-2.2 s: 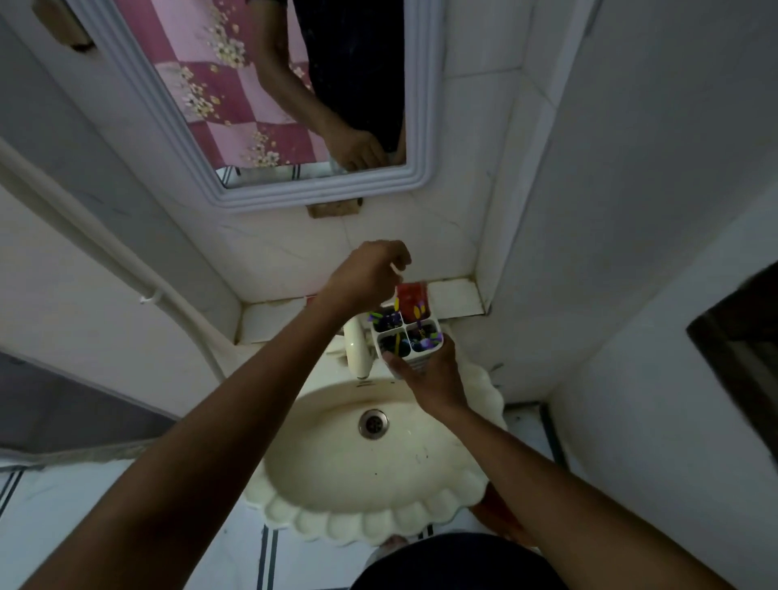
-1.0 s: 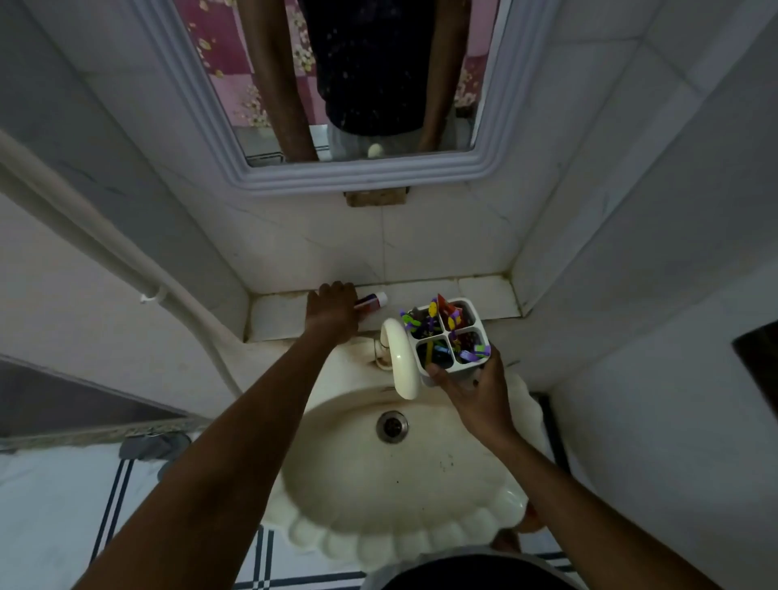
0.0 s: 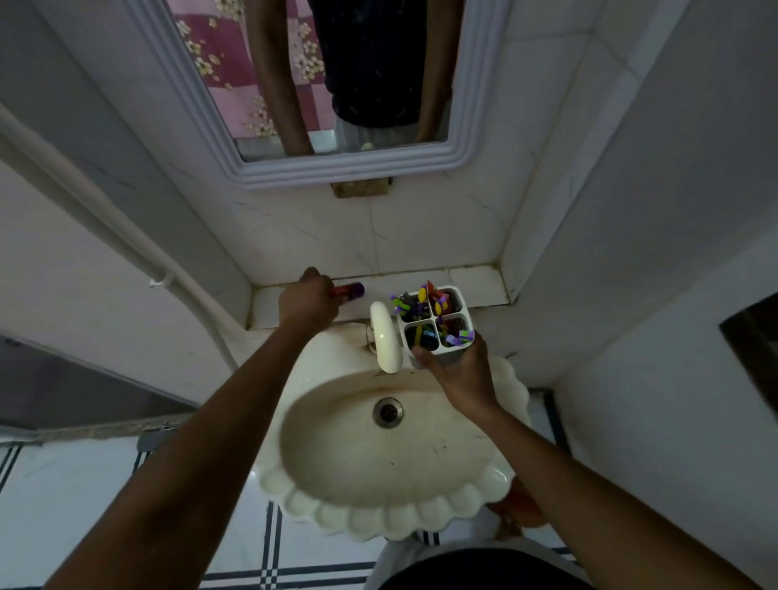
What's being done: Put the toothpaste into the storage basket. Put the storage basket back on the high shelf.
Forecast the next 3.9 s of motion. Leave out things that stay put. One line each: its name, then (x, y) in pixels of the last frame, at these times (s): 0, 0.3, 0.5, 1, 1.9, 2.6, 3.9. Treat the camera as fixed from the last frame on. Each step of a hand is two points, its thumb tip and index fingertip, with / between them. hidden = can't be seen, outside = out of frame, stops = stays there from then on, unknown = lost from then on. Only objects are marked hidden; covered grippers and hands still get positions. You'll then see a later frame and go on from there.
grey toothbrush basket: (434, 325) (428, 322) (429, 322) (428, 325) (475, 244) hidden hidden
red toothpaste tube: (434, 297) (429, 294) (428, 296) (423, 295) (477, 170) hidden hidden
red toothpaste tube with white cap: (342, 293) (375, 260) (400, 290) (413, 341) (453, 215) hidden hidden
left hand: (341, 295)/(327, 293) (362, 256)/(364, 247) (395, 276)/(398, 267) (408, 296)/(411, 295) (397, 210)/(377, 187) unknown
right hand: (414, 347)/(440, 324) (408, 348)/(435, 325) (406, 348)/(431, 327) (392, 358)/(451, 321) (436, 251)/(505, 207) unknown

